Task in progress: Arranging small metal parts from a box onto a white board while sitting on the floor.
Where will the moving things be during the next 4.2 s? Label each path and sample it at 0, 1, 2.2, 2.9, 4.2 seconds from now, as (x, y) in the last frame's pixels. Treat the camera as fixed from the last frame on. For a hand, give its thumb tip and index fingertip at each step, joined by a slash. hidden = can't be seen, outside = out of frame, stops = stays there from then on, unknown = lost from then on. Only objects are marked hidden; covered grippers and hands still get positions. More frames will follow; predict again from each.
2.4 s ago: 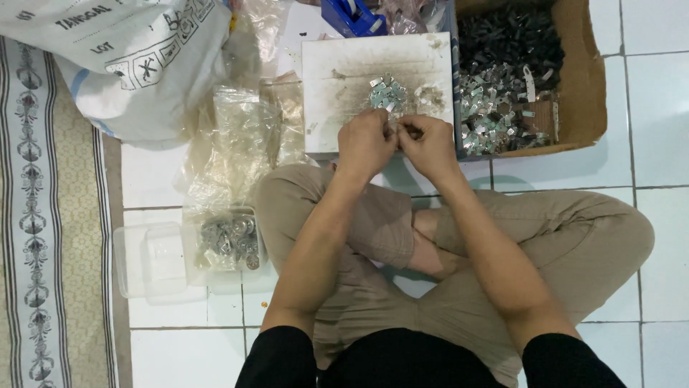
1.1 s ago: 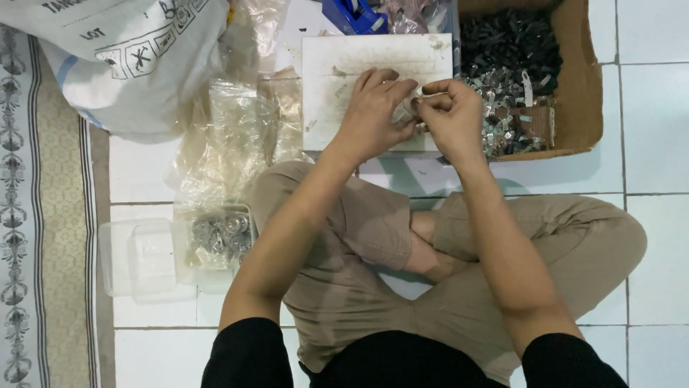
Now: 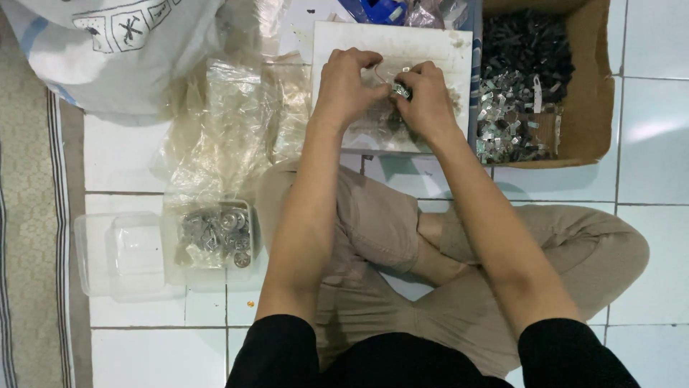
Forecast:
bunch of small silver metal parts: (401, 93) (405, 107) (405, 107) (405, 107) (396, 104)
left hand: (386, 88)/(380, 59) (399, 88)/(398, 64) (397, 88)/(397, 65) (397, 87)/(396, 70) (378, 92)/(381, 57)
right hand: (394, 96)/(397, 77) (403, 59)/(410, 54) (413, 67)/(403, 59) (410, 70)/(399, 65) (398, 99)/(392, 78)

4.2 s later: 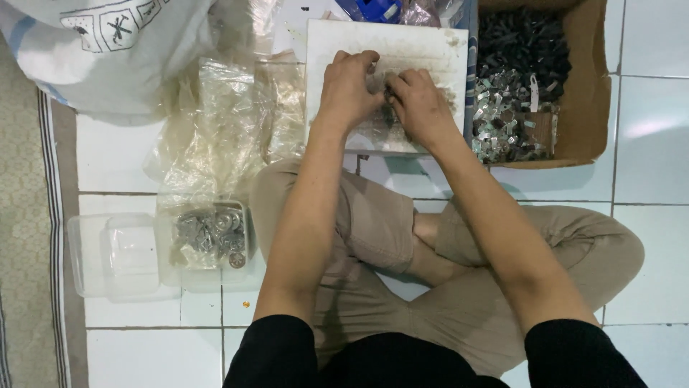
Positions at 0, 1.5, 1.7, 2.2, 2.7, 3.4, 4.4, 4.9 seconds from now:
small clear plastic bag: (376, 82) (377, 73) (364, 67) (376, 76) (377, 79) (382, 75) (364, 69) (340, 59)
left hand: (374, 94)/(378, 58) (389, 84)/(386, 56) (378, 75)/(374, 46) (385, 89)/(383, 63) (382, 94)/(382, 62) (388, 93)/(384, 54) (375, 78)/(372, 50) (353, 65)/(345, 38)
right hand: (394, 101)/(388, 80) (412, 61)/(397, 46) (401, 115)/(442, 76) (395, 102)/(400, 80) (393, 100)/(393, 78) (410, 71)/(410, 79) (393, 79)/(400, 63) (381, 87)/(378, 76)

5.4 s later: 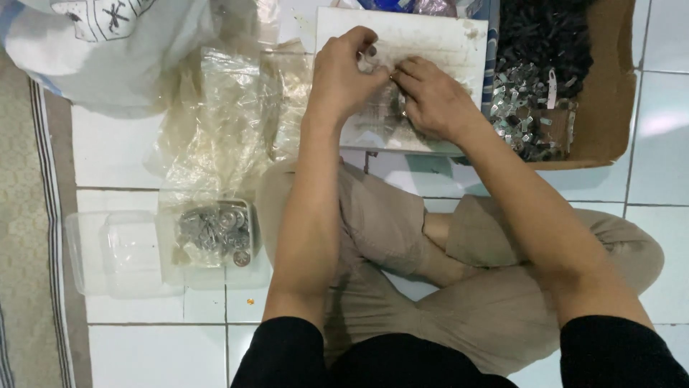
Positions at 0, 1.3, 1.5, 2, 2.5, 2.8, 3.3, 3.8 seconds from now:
small clear plastic bag: (370, 60) (404, 64) (399, 62) (398, 61) (383, 55) (381, 54) (380, 63) (384, 64)
bunch of small silver metal parts: (398, 99) (415, 103) (415, 103) (415, 103) (415, 103) (415, 103) (418, 97) (414, 95)
left hand: (380, 70)/(377, 45) (407, 79)/(409, 45) (408, 71)/(406, 55) (409, 67)/(407, 48) (399, 66)/(393, 37) (395, 62)/(391, 44) (394, 73)/(389, 49) (396, 74)/(394, 51)
right hand: (409, 100)/(394, 73) (433, 34)/(425, 14) (417, 44)/(406, 24) (418, 52)/(408, 41) (438, 29)/(437, 11) (403, 53)/(392, 24) (436, 105)/(426, 68) (419, 106)/(421, 63)

